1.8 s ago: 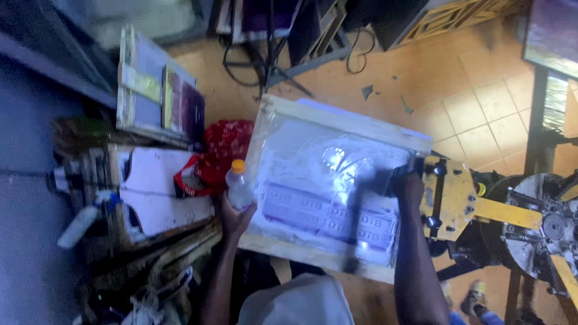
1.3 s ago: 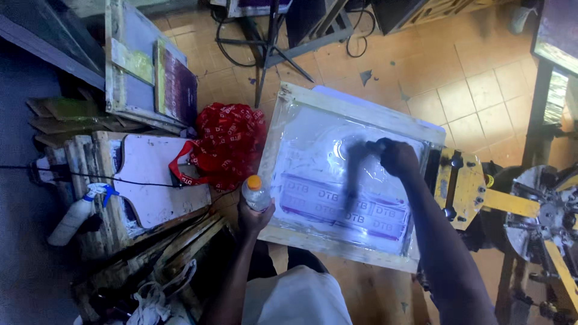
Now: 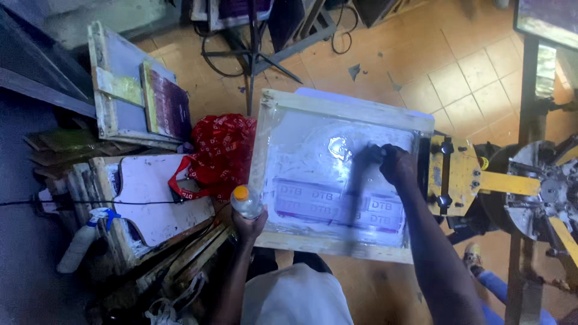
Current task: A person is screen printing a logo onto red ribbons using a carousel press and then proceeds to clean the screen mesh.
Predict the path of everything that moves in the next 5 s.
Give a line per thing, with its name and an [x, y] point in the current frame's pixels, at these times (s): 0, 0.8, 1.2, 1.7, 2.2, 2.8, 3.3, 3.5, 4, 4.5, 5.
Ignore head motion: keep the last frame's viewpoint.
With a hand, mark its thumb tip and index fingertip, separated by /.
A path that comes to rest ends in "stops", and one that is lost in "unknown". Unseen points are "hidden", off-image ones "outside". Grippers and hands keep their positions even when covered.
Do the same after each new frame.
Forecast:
dark cleaning rag: [379, 154] [402, 139] [401, 168] [398, 151] [350, 133] [307, 162] [302, 136] [282, 144] [296, 168] [350, 174] [336, 136]
right hand: [384, 164]/[381, 150] [404, 151]/[397, 135] [400, 171]/[405, 162] [413, 137]/[424, 143] [356, 122]/[366, 131] [313, 163]/[300, 156] [313, 142]/[300, 135] [295, 147]/[281, 143] [307, 169]/[299, 177] [363, 175]/[348, 182] [349, 140]/[329, 138]

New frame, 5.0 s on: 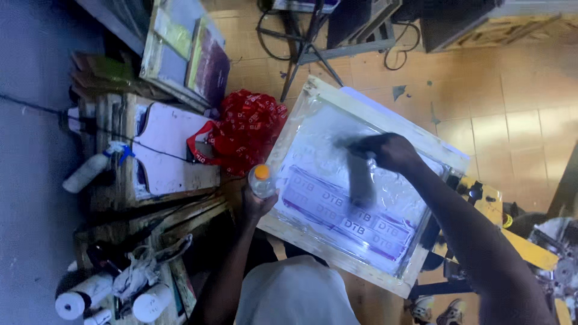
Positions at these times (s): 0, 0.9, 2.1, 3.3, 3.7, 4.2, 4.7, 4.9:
clear plastic bottle with orange cap: [262, 181] [259, 188] [256, 186] [250, 184] stops
dark cleaning rag: [365, 147] [390, 181] [380, 186] [391, 160] [358, 171] [383, 172] [415, 174] [422, 196]
left hand: [277, 189]/[264, 173] [274, 196]/[262, 184] [273, 199]/[265, 190] [270, 197]/[264, 188] [271, 197]/[266, 185] [270, 198]/[266, 186] [270, 197]/[263, 181] [268, 197]/[264, 186]
right hand: [376, 155]/[357, 147] [406, 179]/[410, 183] [386, 194]/[385, 179] [398, 156]/[404, 162] [369, 181]/[356, 166] [387, 183]/[389, 173] [419, 179]/[418, 177] [423, 198]/[431, 196]

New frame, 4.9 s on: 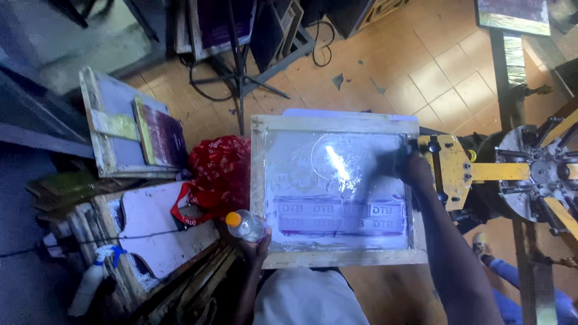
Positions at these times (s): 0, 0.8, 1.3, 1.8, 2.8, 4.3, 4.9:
clear plastic bottle with orange cap: [245, 226] [255, 230] [256, 235] stops
dark cleaning rag: [396, 162] [341, 176] [320, 193] [330, 183] [348, 152] [319, 196] [365, 170]
left hand: [268, 229]/[260, 222] [270, 235]/[259, 228] [271, 240]/[257, 230] [273, 238]/[267, 231] stops
right hand: [398, 164]/[403, 159] [351, 163]/[356, 162] [342, 199]/[332, 179] [344, 191]/[332, 176] [361, 162]/[357, 146] [338, 202]/[330, 187] [369, 165]/[380, 159]

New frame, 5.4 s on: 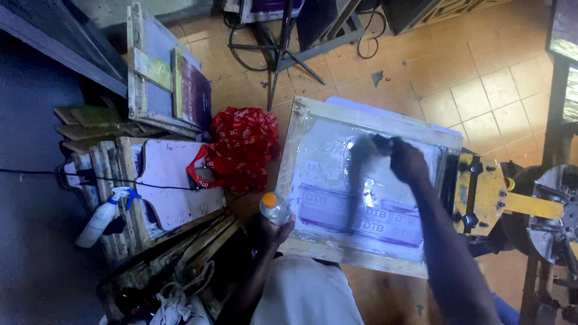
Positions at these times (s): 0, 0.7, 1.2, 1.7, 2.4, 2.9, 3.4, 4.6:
dark cleaning rag: [383, 145] [408, 158] [343, 169] [397, 182] [397, 195] [386, 180] [408, 152] [369, 167]
left hand: [293, 216]/[289, 208] [290, 217]/[285, 210] [296, 217]/[290, 208] [294, 217]/[287, 208] [290, 215]/[279, 201] [290, 216]/[287, 210] stops
right hand: [389, 162]/[389, 147] [413, 151]/[426, 151] [351, 171]/[337, 165] [400, 181]/[386, 182] [423, 207]/[409, 191] [390, 182]/[404, 177] [403, 159]/[406, 149] [372, 178]/[376, 170]

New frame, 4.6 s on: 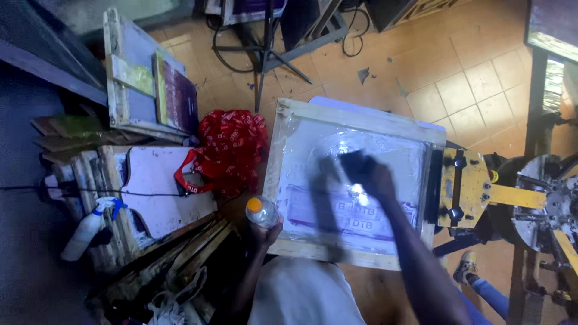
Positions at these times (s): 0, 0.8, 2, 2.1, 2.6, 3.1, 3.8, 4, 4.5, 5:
dark cleaning rag: [356, 166] [415, 162] [328, 169] [336, 173] [401, 177] [324, 147] [416, 155] [370, 171] [418, 159] [404, 193]
left hand: [281, 220]/[276, 212] [282, 221]/[276, 213] [283, 221]/[276, 213] [283, 221]/[276, 213] [281, 222]/[265, 206] [282, 219]/[272, 208] [281, 220]/[267, 207] [284, 221]/[277, 212] [282, 223]/[275, 216] [285, 225]/[271, 213]
right hand: [359, 177]/[363, 168] [424, 158]/[432, 158] [342, 174]/[327, 174] [346, 176]/[333, 177] [402, 180]/[391, 182] [333, 134]/[329, 135] [422, 163]/[426, 155] [382, 186]/[386, 170] [420, 160]/[431, 152] [417, 186]/[432, 177]

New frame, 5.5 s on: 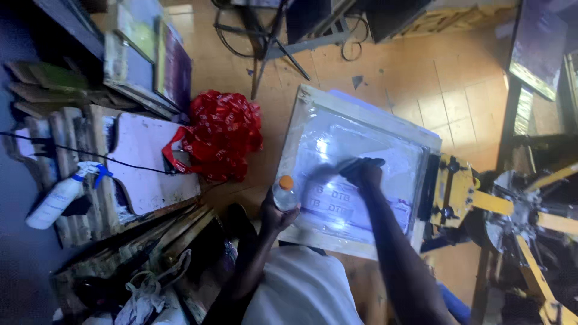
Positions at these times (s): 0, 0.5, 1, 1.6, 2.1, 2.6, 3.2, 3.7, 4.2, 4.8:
clear plastic bottle with orange cap: [285, 194] [275, 194] [271, 194] [268, 195] [266, 194] [264, 192] [266, 187] [274, 190] [274, 242] outside
dark cleaning rag: [356, 168] [359, 166] [419, 156] [418, 152] [411, 158] [378, 171] [386, 174] [474, 189] [439, 211] hidden
left hand: [297, 206]/[280, 186] [291, 210]/[285, 199] [294, 204]/[287, 193] [293, 205]/[279, 186] [292, 205]/[278, 187] [289, 203]/[274, 184] [287, 204]/[282, 198] [293, 206]/[282, 199] [272, 244]/[259, 234] outside
right hand: [349, 174]/[369, 160] [366, 183]/[368, 166] [407, 165]/[412, 165] [403, 166]/[401, 163] [392, 178]/[395, 162] [362, 184]/[361, 172] [375, 186]/[377, 169] [417, 169]/[427, 173] [279, 268]/[277, 229] outside

